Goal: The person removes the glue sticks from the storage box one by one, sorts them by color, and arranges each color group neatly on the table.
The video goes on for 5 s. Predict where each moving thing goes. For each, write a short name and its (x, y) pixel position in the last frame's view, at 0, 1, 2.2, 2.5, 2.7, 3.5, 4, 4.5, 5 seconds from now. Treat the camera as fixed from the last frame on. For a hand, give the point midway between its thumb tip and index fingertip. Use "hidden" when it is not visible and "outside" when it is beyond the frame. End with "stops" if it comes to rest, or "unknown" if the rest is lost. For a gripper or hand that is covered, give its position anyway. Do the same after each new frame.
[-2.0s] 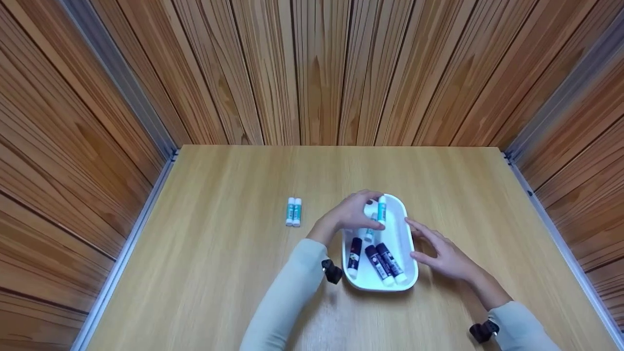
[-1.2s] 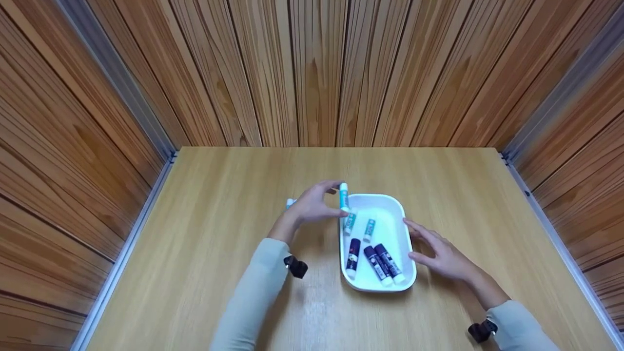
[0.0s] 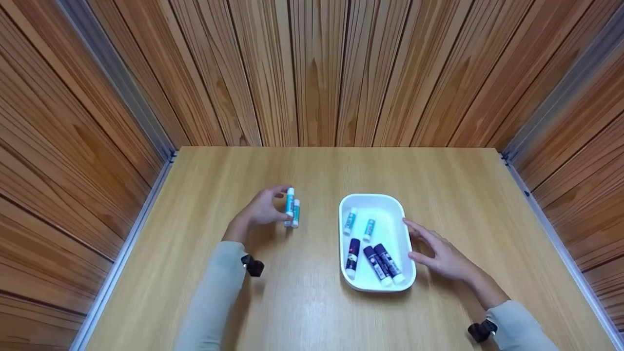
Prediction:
left hand: (297, 202) (288, 211) (292, 209) (297, 204) (303, 202) (331, 201) (354, 204) (372, 207) (386, 211)

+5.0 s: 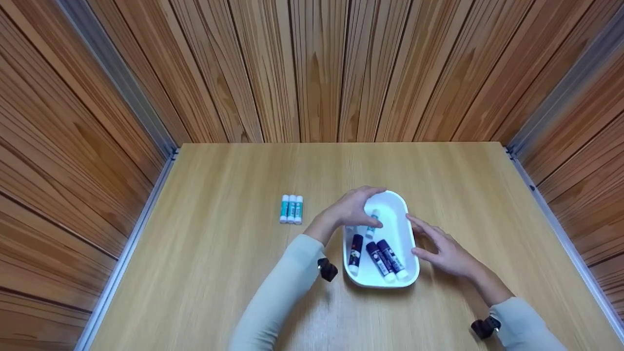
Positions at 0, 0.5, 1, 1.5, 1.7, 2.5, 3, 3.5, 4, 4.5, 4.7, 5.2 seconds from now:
teal and white glue stick: (371, 227) (371, 227) (376, 220) (395, 226) (395, 226) (395, 225) (395, 225) (392, 218) (393, 217) (392, 211) (394, 206) (387, 205)
left hand: (389, 207) (395, 213) (397, 221) (396, 220) (396, 220) (400, 226) (399, 226) (397, 220) (398, 219) (399, 212) (400, 207) (392, 205)

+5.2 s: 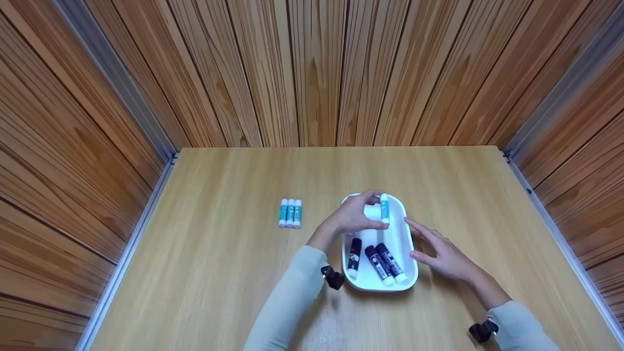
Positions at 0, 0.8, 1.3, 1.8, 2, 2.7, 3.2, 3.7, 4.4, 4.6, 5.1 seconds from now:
teal and white glue stick: (385, 209) (351, 206) (330, 206) (313, 205) (306, 204) (280, 203) (276, 206) stops
left hand: (391, 209) (358, 206) (337, 205) (318, 205) (311, 205) (286, 204) (281, 207) (283, 211) (284, 212) (284, 212) (287, 206)

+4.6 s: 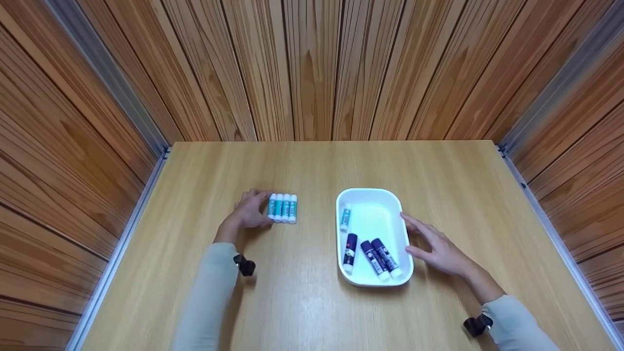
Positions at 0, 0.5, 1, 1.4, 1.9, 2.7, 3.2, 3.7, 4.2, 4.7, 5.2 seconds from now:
teal and white glue stick: (345, 216) (345, 216) (345, 216) (345, 216) (345, 216) (345, 216) (345, 216) (345, 216) (342, 213) (387, 220) (387, 220)
left hand: (279, 207) (283, 201) (292, 195) (309, 194) (331, 201) (364, 205) (382, 211) (390, 216) stops

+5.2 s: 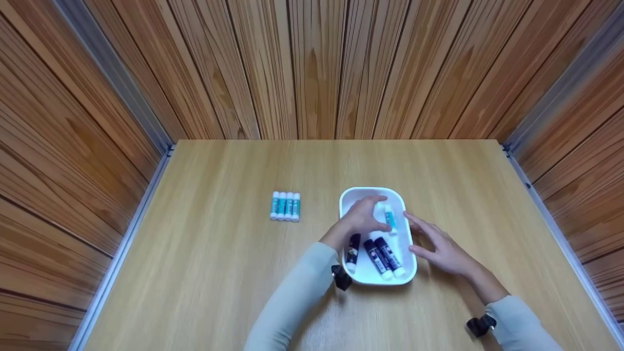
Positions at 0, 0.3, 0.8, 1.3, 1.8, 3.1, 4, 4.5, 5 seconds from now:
teal and white glue stick: (390, 219) (390, 219) (390, 219) (390, 219) (390, 218) (387, 211) (387, 204) (374, 199) (358, 196)
left hand: (393, 214) (396, 216) (395, 219) (395, 219) (395, 221) (393, 211) (391, 203) (379, 199) (364, 195)

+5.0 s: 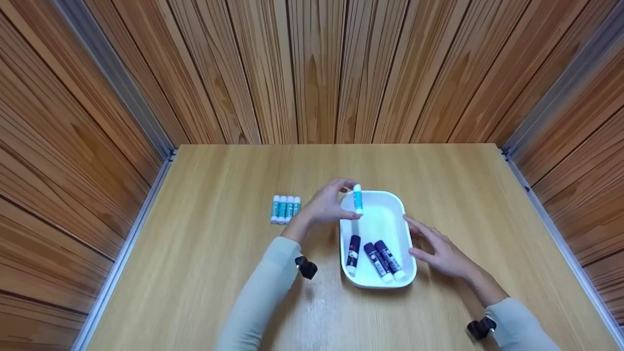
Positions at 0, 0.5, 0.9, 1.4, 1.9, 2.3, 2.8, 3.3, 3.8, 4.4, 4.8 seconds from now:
teal and white glue stick: (358, 199) (343, 196) (328, 195) (308, 197) (288, 200) (274, 200) (268, 205) stops
left hand: (364, 198) (348, 196) (334, 196) (313, 198) (293, 200) (280, 201) (274, 206) (276, 209) (276, 208) (280, 204) (290, 199)

